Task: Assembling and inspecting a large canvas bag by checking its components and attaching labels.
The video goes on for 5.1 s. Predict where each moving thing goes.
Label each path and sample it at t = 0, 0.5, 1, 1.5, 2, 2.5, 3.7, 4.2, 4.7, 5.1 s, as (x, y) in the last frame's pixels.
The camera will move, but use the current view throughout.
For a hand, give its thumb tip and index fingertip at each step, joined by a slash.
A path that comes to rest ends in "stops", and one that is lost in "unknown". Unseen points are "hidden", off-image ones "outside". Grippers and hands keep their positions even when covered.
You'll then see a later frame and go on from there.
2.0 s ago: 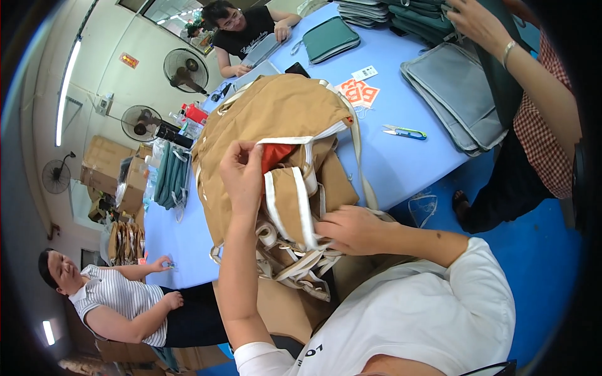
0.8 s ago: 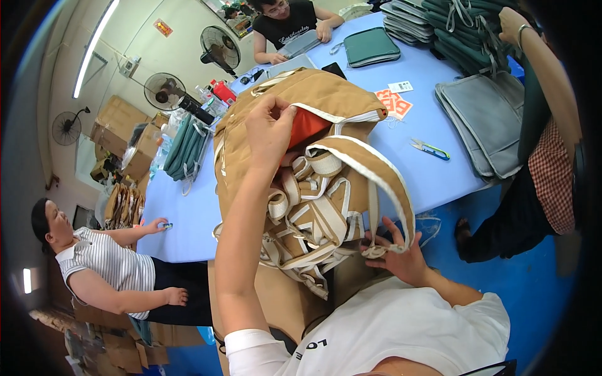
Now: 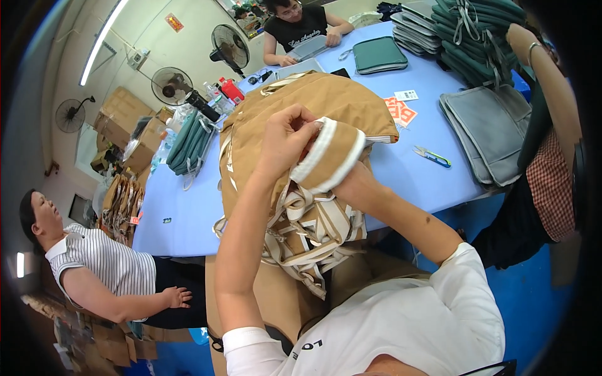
tan canvas bag with white trim: (306, 118) (298, 119) (312, 122) (313, 127) (315, 126) (314, 139) (310, 135) (269, 76) (281, 133) (286, 143)
left hand: (319, 124)/(315, 126) (338, 126)/(334, 119) (282, 154)/(283, 145) (303, 168)/(297, 156) (292, 154)/(288, 145) (286, 214)/(268, 194) (260, 194)/(258, 189) (185, 128)/(181, 129) (254, 222)/(243, 212) (270, 207)/(269, 186)
right hand: (320, 183)/(309, 158) (298, 132)/(293, 124) (330, 165)/(325, 158) (302, 158)/(299, 153) (323, 215)/(309, 187) (312, 196)/(308, 182) (349, 207)/(326, 182) (284, 60)/(271, 54) (324, 184)/(304, 162) (307, 194)/(279, 168)

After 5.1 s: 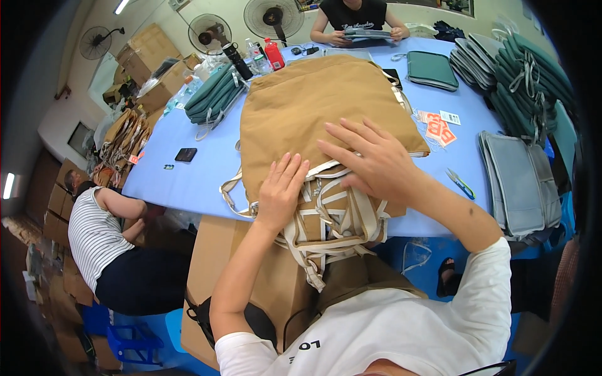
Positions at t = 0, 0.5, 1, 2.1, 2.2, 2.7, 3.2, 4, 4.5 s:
hang tag with orange letter B and string: (451, 118) (451, 118) (443, 120) (421, 189) (416, 198) (378, 249) (375, 232) (356, 251) (325, 277)
left hand: (299, 182)/(307, 161) (290, 188)/(297, 169) (288, 194)/(298, 173) (373, 236)/(381, 225) (346, 239)/(355, 231) (329, 262)/(329, 240) (316, 273)/(321, 265) (294, 268)/(291, 260) (305, 268)/(300, 260)
right hand: (348, 181)/(331, 145) (417, 113)/(414, 99) (447, 127)/(447, 114) (424, 175)/(413, 171) (422, 182)/(413, 178) (379, 233)/(370, 229) (376, 217)/(366, 214) (369, 244)/(356, 233) (321, 269)/(308, 262)

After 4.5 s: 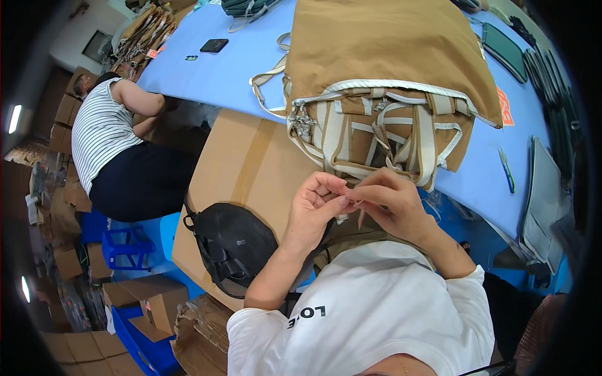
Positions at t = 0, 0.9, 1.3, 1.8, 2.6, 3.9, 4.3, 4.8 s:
left hand: (343, 196)/(340, 185) (345, 184)/(345, 184) (347, 185)/(346, 184) (343, 182)/(346, 190) (342, 186)/(345, 189) (346, 181)/(345, 186) stops
right hand: (362, 203)/(353, 191) (358, 191)/(357, 182) (362, 183)/(361, 177) (360, 192)/(360, 184) (363, 192)/(364, 184) stops

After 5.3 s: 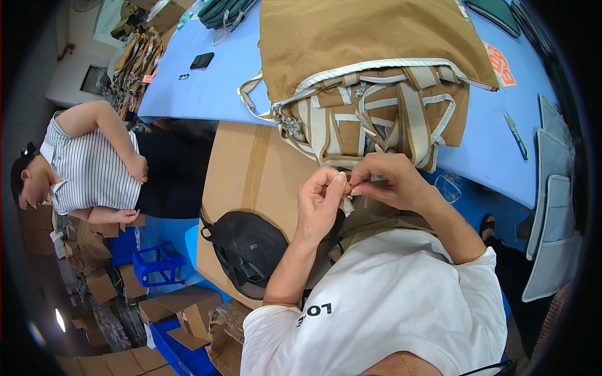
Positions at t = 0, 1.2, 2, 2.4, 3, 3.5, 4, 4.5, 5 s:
left hand: (340, 174)/(343, 186) (342, 178)/(343, 186) (346, 177)/(348, 183) (341, 174)/(343, 181) (344, 182)/(346, 179) (346, 178)/(347, 177) (347, 177)/(350, 181) (352, 179)/(354, 186) (347, 176)/(349, 183)
right hand: (356, 191)/(359, 180) (359, 193)/(363, 183) (363, 189)/(364, 179) (363, 181)/(362, 173) (364, 181)/(360, 175) (366, 176)/(364, 170) (365, 189)/(369, 179) (368, 189)/(372, 181) (367, 182)/(369, 174)

